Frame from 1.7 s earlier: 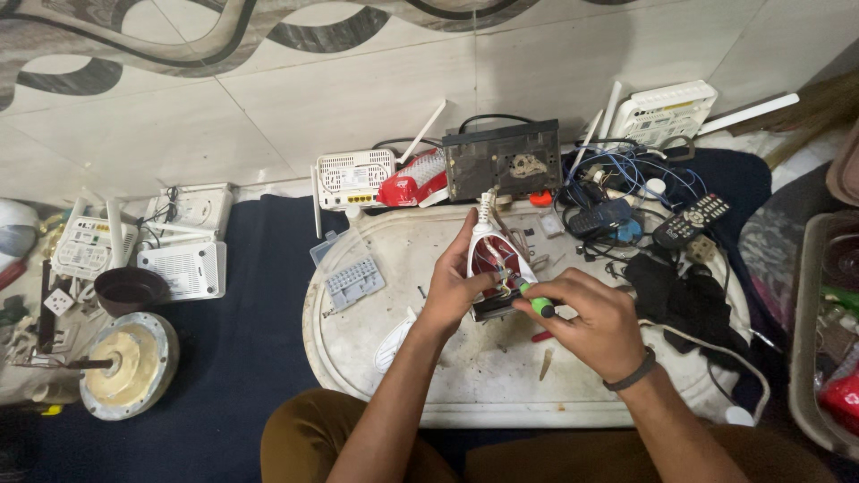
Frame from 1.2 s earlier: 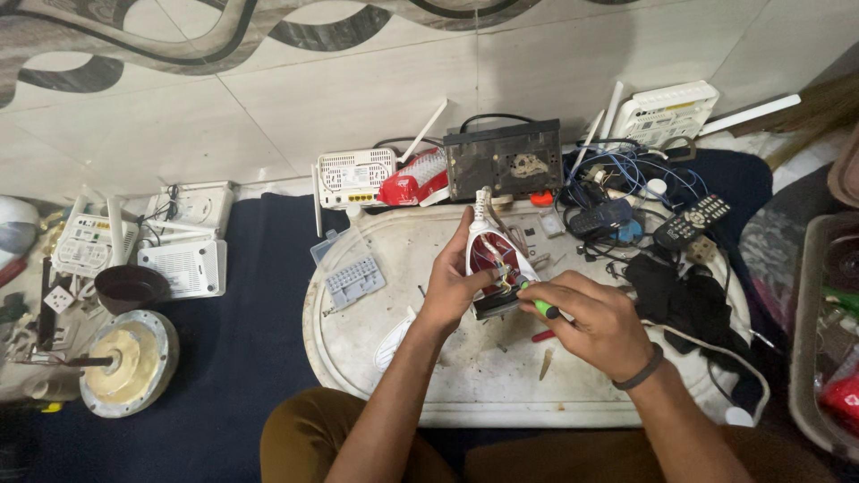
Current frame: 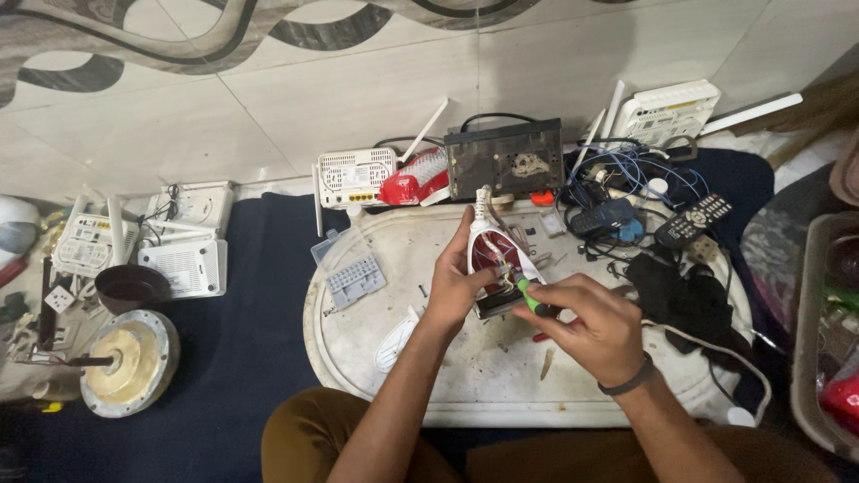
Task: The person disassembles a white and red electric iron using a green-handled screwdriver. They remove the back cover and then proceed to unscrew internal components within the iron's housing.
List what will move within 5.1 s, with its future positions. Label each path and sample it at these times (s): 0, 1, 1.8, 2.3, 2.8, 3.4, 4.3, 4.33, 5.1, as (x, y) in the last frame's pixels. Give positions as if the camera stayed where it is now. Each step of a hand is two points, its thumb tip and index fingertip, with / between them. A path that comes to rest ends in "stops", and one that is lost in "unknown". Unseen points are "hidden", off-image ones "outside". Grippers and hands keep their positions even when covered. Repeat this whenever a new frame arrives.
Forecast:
right hand: (520, 312)/(532, 284) (527, 314)/(523, 293) (536, 313)/(526, 303) (530, 316)/(535, 294) (527, 324)/(528, 304) (529, 321)/(521, 304) (522, 340)/(510, 323) (523, 339)/(511, 321) (530, 336)/(517, 327)

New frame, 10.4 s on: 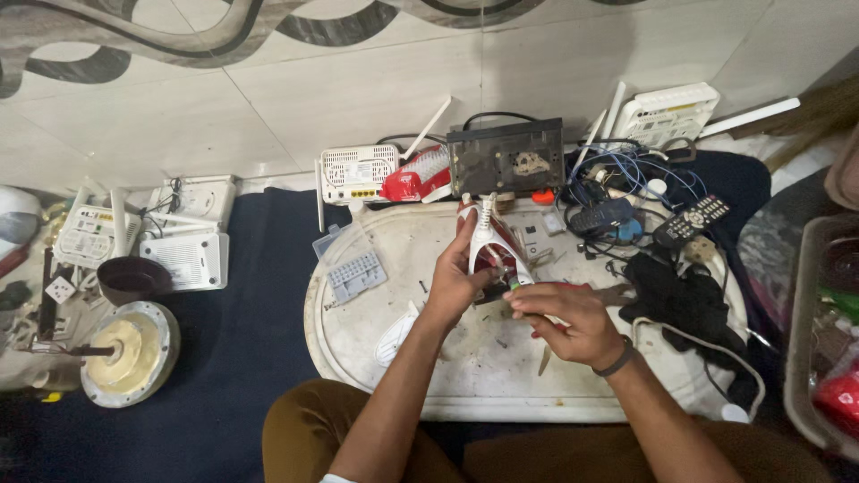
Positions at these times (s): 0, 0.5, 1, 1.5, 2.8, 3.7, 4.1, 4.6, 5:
right hand: (527, 314)/(518, 303) (524, 323)/(525, 305) (529, 327)/(519, 315) (516, 340)/(512, 318) (530, 330)/(526, 313) (524, 332)/(527, 317) (535, 321)/(517, 307) (530, 323)/(521, 314) (542, 311)/(531, 305)

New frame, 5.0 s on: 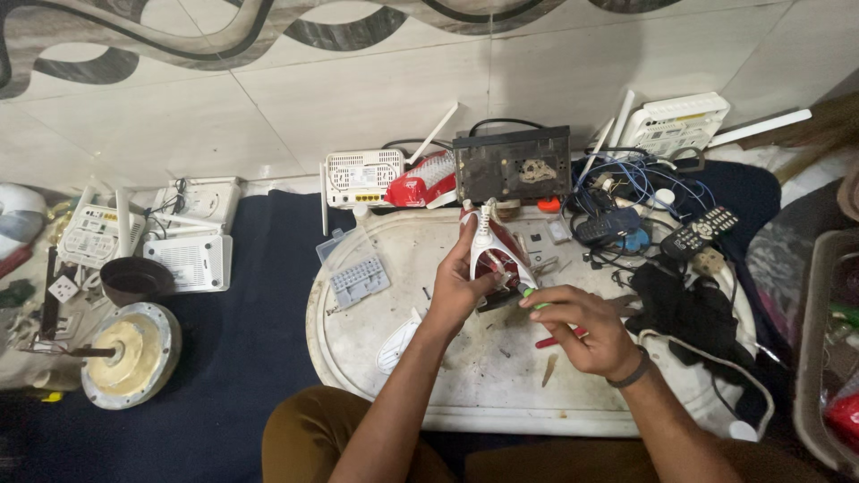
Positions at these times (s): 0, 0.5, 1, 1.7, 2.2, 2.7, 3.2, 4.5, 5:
white and red electric iron: (495, 254) (494, 253) (493, 252) (493, 252) (492, 252) (491, 254) (482, 258) (487, 269) (486, 270)
green-handled screwdriver: (532, 297) (528, 299) (526, 296) (530, 299) (525, 297) (547, 293) (559, 287) (555, 294) (563, 284)
left hand: (497, 279)/(473, 217) (496, 274)/(473, 215) (496, 272)/(471, 213) (495, 273)/(471, 215) (495, 272)/(471, 215) (497, 276)/(477, 218) (502, 288)/(493, 236) (511, 336)/(506, 255) (515, 339)/(511, 264)
right hand: (546, 322)/(535, 316) (535, 333)/(529, 316) (534, 331)/(532, 320) (535, 325)/(531, 312) (538, 319)/(537, 312) (557, 302)/(565, 281) (569, 292)/(580, 267) (565, 295)/(569, 266) (579, 282)/(583, 256)

